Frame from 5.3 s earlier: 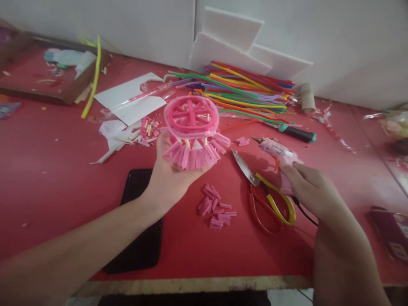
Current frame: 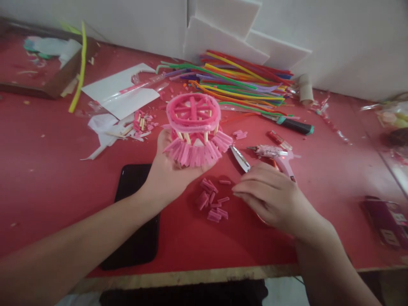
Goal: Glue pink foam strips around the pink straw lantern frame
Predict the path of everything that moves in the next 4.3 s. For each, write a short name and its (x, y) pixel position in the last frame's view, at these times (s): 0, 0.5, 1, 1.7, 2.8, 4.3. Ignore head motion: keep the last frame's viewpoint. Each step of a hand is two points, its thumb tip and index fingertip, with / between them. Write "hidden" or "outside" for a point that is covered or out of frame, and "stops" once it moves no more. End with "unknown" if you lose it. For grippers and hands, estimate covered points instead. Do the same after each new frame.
pink straw lantern frame: (195, 129) (195, 130) (194, 130) (202, 136) (219, 150) (221, 151)
short pink foam strip: (224, 200) (222, 198) (221, 196) (229, 188) (242, 174) (242, 174)
left hand: (212, 161)/(186, 137) (214, 163)/(186, 138) (215, 161)/(186, 140) (217, 166)/(188, 142) (223, 184)/(203, 142) (228, 191)/(206, 143)
right hand: (243, 190)/(235, 194) (224, 201)/(219, 205) (234, 191)/(225, 196) (240, 199)/(226, 196) (247, 180)/(240, 181) (243, 178)/(240, 180)

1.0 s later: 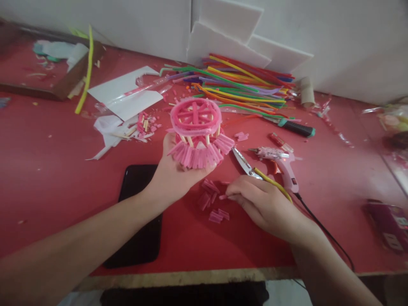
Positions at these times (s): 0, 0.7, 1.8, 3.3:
pink straw lantern frame: (198, 132) (205, 137) (222, 152) (223, 153)
short pink foam strip: (223, 197) (231, 189) (245, 175) (244, 175)
left hand: (218, 163)/(189, 141) (219, 167)/(192, 144) (225, 185)/(206, 143) (230, 192)/(209, 144)
right hand: (236, 192)/(227, 197) (242, 200)/(228, 197) (249, 181)/(243, 182) (245, 180)/(242, 181)

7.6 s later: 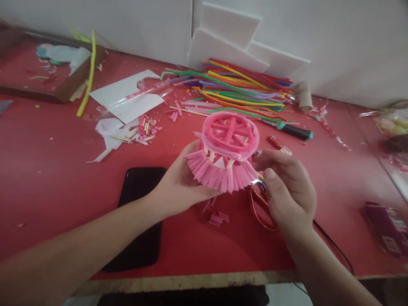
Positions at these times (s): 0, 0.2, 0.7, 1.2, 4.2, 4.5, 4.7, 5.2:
pink straw lantern frame: (227, 150) (237, 156) (240, 152) (233, 166) (213, 130) (210, 128) (205, 124) (216, 135)
pink hot glue gun: (285, 160) (285, 160) (285, 160) (285, 160) hidden (285, 201) (280, 200) (285, 193)
left hand: (231, 191)/(215, 154) (229, 202)/(223, 166) (235, 205)/(224, 160) (210, 135)/(230, 146) (218, 171)/(196, 142) (215, 170)/(194, 136) (211, 163)/(193, 134) (215, 170)/(198, 135)
right hand: (263, 172)/(262, 155) (250, 179)/(245, 169) (241, 180)/(239, 177) (238, 183)/(231, 185) unknown

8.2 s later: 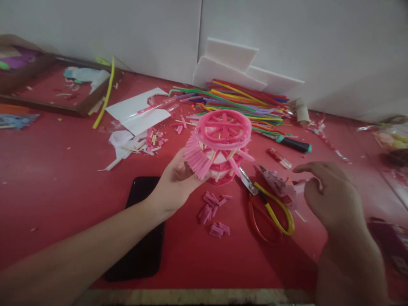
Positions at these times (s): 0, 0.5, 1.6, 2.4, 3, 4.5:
pink straw lantern frame: (221, 144) (213, 142) (220, 152) (233, 167) (234, 167) (237, 169)
short pink foam strip: (226, 197) (226, 196) (256, 188) (246, 186) (241, 189) (245, 191)
left hand: (219, 174)/(209, 156) (217, 171)/(204, 150) (220, 181)/(200, 155) (226, 200)/(211, 162) (224, 202)/(212, 161) (227, 207)/(217, 163)
right hand: (308, 179)/(290, 173) (234, 194)/(230, 195) (258, 201)/(254, 194) (256, 195)/(256, 199) (250, 196)/(246, 200) (250, 202)/(250, 212)

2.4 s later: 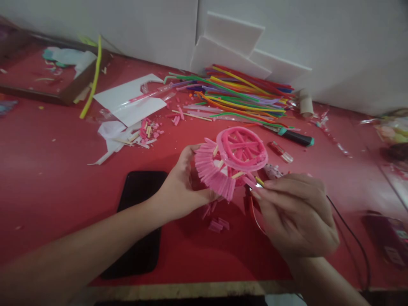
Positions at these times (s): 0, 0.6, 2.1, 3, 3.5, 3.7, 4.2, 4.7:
pink straw lantern frame: (234, 161) (235, 161) (238, 163) (238, 163) (224, 148) (219, 143) (215, 137) (216, 137)
pink hot glue gun: (275, 173) (275, 173) (275, 173) (275, 173) (275, 173) (275, 173) (280, 184) (290, 209)
short pink foam strip: (250, 183) (245, 187) (250, 189) (247, 188) (238, 179) (229, 175) (228, 168) hidden
left hand: (226, 196)/(210, 156) (224, 197)/(211, 155) (227, 203)/(216, 157) (228, 201)/(216, 158) (224, 186)/(206, 146) (219, 181)/(205, 146) (218, 177)/(198, 141) (216, 175)/(188, 137)
right hand: (258, 190)/(258, 195) (252, 191)/(247, 196) (252, 198)/(251, 209) (249, 200)/(246, 208) (286, 177)/(292, 176) (311, 181)/(304, 166) unknown

